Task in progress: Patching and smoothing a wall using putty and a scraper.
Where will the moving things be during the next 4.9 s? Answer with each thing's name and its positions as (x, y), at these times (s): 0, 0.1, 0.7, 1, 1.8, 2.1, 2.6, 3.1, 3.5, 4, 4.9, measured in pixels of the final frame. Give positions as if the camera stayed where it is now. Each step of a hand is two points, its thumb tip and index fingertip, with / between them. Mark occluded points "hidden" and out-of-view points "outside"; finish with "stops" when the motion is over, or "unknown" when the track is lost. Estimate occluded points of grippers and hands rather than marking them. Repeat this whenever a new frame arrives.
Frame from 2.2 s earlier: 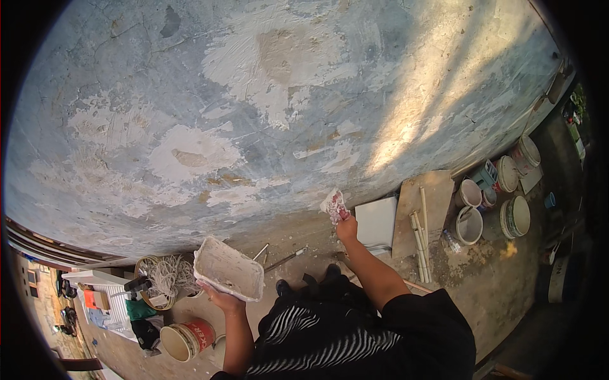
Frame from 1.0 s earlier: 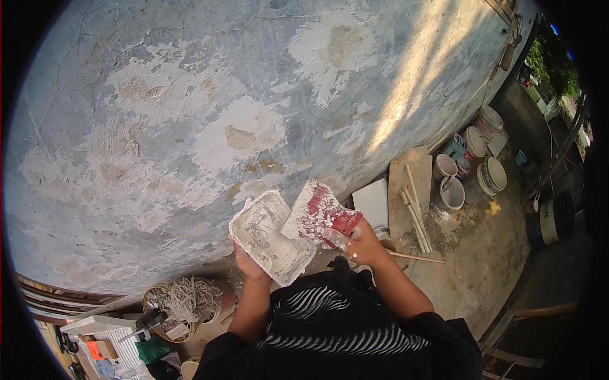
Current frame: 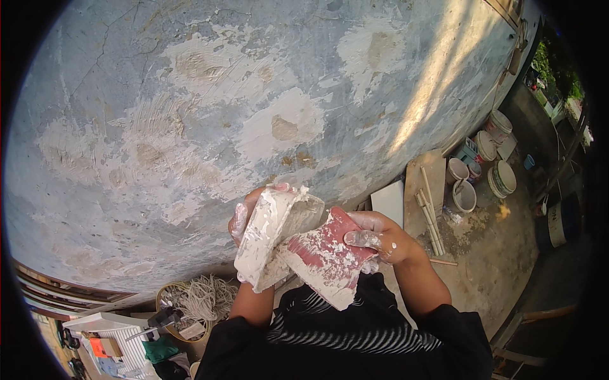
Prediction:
white plastic putty tray: (274, 235) (277, 235) (271, 231) (259, 230) (271, 231) (268, 230) (263, 229) (266, 233) (266, 235) (265, 237) (271, 218)
red putty scraper: (328, 256) (328, 260) (309, 267) (307, 265) (306, 270) (310, 265) (307, 262) (300, 268) (296, 268) (291, 271) (301, 253)
left hand: (225, 205)/(271, 190) (229, 207)/(275, 191) (242, 205)/(267, 191) (228, 204)/(253, 191) (228, 212)/(251, 197) (235, 234)/(236, 203) (231, 228)/(237, 202) (244, 213)/(265, 205) (235, 216)/(264, 206) (239, 214)/(272, 206) (236, 250)/(246, 205)
right hand: (348, 240)/(327, 225) (346, 244)/(326, 231) (321, 247)/(306, 239) (328, 245)/(307, 235) (318, 256)/(305, 251) (322, 252)/(310, 245) (327, 245)/(311, 236) (314, 249)/(298, 242) (310, 249)/(295, 243) (302, 254)/(289, 252) (317, 238)/(303, 229)

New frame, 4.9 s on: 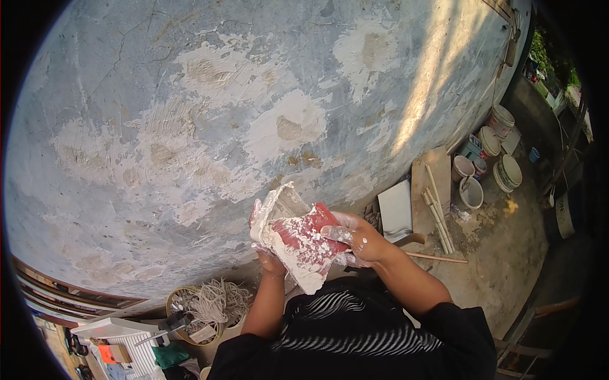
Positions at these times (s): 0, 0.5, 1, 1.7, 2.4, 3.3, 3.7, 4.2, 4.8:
white plastic putty tray: (279, 215) (274, 236) (275, 246) (266, 257) (265, 256) (259, 263) (257, 265) (262, 257) (262, 260)
red putty scraper: (307, 245) (369, 194) (371, 206) (345, 194) (345, 192) (347, 189) (347, 188) (333, 197) (349, 187)
left hand: (246, 245)/(254, 204) (241, 236)/(263, 209) (250, 246)/(269, 222) (243, 260)/(253, 238) (239, 258)/(252, 237) (237, 265)/(252, 243) (237, 268)/(251, 245) (239, 255)/(253, 238) (238, 258)/(254, 241)
right hand: (323, 230)/(309, 223) (386, 195)/(373, 186) (380, 209)/(375, 205) (351, 199)/(351, 192) (342, 201)/(345, 194) (341, 196)/(345, 192) (338, 196)/(344, 191) (334, 202)/(336, 196) (345, 195)/(349, 188)

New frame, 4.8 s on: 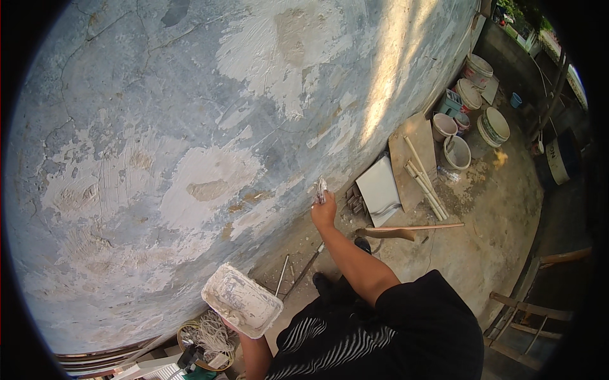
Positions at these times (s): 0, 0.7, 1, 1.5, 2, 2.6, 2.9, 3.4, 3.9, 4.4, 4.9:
white plastic putty tray: (242, 300) (238, 301) (238, 309) (244, 303) (243, 313) (243, 314) (242, 311) (246, 306) (267, 282) (297, 256) (303, 258)
red putty scraper: (320, 190) (299, 215) (327, 195) (292, 208) (326, 188) (327, 191) (300, 203) (314, 188) (317, 216) (333, 207) (318, 203)
left hand: (219, 305)/(229, 283) (215, 307)/(226, 284) (216, 312)/(228, 289) (221, 306)/(231, 285) (223, 323)/(231, 296) (221, 322)/(226, 297) (221, 320)/(224, 295) (222, 313)/(227, 289) (241, 288)/(247, 264) (263, 264)/(270, 238) (264, 275)/(272, 243)
right hand: (316, 201)/(320, 191) (302, 224)/(300, 213) (328, 203)/(326, 193) (292, 219)/(294, 208) (320, 198)/(322, 189) (323, 198)/(321, 191) (305, 210)/(301, 202) (310, 198)/(308, 190) (324, 212)/(316, 203) (346, 189)/(327, 187) (326, 194)/(316, 188)

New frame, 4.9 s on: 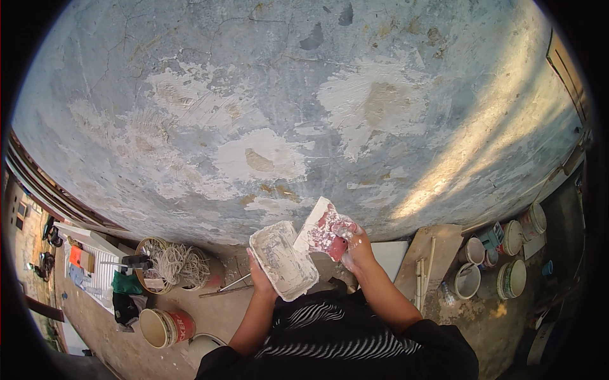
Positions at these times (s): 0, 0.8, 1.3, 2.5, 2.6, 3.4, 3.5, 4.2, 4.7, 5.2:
white plastic putty tray: (284, 260) (229, 239) (217, 233) (212, 231) (211, 230) (213, 230) (213, 229) (215, 236) (193, 223) (180, 215)
red putty scraper: (324, 230) (286, 221) (293, 218) (296, 218) (296, 218) (301, 216) (304, 216) (275, 218) (213, 232) (193, 250)
left hand: (247, 248)/(272, 233) (200, 226)/(220, 214) (196, 215)/(214, 207) (191, 214)/(210, 206) (191, 214)/(209, 206) (191, 213)/(209, 205) (191, 213)/(209, 204) (191, 217)/(210, 207) (167, 213)/(194, 196) (152, 220)/(172, 188)
right hand: (335, 228)/(331, 220) (295, 222)/(295, 214) (295, 223)/(300, 211) (303, 223)/(309, 212) (303, 224)/(309, 212) (303, 221)/(307, 214) (309, 220)/(313, 211) (282, 215)/(284, 211) (220, 220)/(224, 211) (198, 232)/(199, 224)

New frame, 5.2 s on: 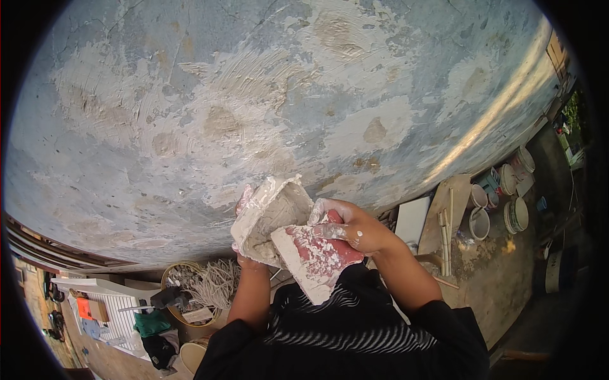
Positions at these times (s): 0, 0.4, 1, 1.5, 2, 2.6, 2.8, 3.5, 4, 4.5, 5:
white plastic putty tray: (271, 220) (276, 215) (288, 213) (281, 232) (274, 240) (275, 238) (275, 237) (284, 235) (279, 240) stops
red putty scraper: (315, 256) (309, 257) (316, 250) (345, 219) (370, 190) (363, 182) (358, 182) (353, 184) (371, 182) (355, 189) (354, 185)
left hand: (230, 242)/(242, 189) (240, 238)/(248, 184) (258, 227)/(278, 185) (244, 221)/(269, 196) (232, 227)/(257, 201) (235, 224)/(262, 200) (236, 221)/(263, 199) (244, 218)/(273, 196) (240, 224)/(267, 201) (240, 223)/(265, 201) (236, 227)/(264, 203)
right hand: (318, 232)/(308, 222) (313, 236)/(301, 216) (316, 230)/(307, 207) (354, 203)/(347, 196) (377, 191)/(381, 187) (356, 194)/(367, 186) (349, 197)/(360, 185) (347, 202)/(356, 189) (369, 195)/(377, 188) (353, 207)/(358, 200) (349, 205)/(355, 195)

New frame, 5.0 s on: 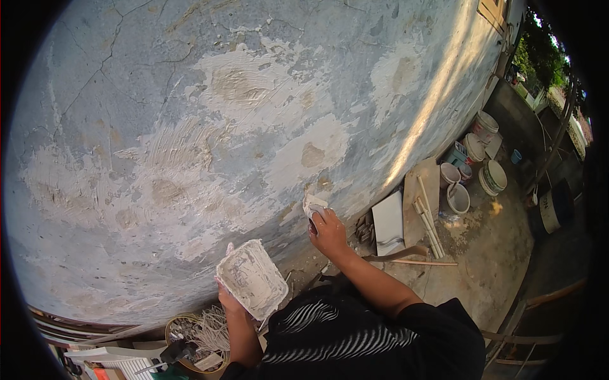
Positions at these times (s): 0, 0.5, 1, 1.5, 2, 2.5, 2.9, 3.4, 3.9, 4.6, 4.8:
white plastic putty tray: (252, 279) (254, 278) (256, 278) (255, 281) (256, 281) (245, 267) (233, 255) (230, 256) (233, 258) (235, 260) (238, 273)
red putty scraper: (313, 207) (309, 210) (306, 216) (307, 217) (310, 224) (296, 260) (273, 278) (274, 283) (286, 282) (282, 288) (280, 276)
left hand: (211, 275)/(232, 246) (213, 273)/(234, 245) (215, 273)/(235, 245) (213, 277)/(233, 247) (213, 277)/(232, 247) (211, 283)/(217, 244) (210, 288)/(206, 237) (211, 293)/(204, 236) (213, 292)/(212, 235) (214, 288)/(218, 239) (216, 289)/(218, 245)
right hand: (314, 227)/(316, 216) (308, 229)/(310, 218) (309, 234)/(311, 223) (311, 232)/(314, 222) (314, 230)/(315, 221) (296, 235)/(290, 223) (274, 253)/(264, 244) (270, 259)/(260, 251) (277, 261)/(269, 255) (271, 267)/(263, 261) (271, 253)/(261, 242)

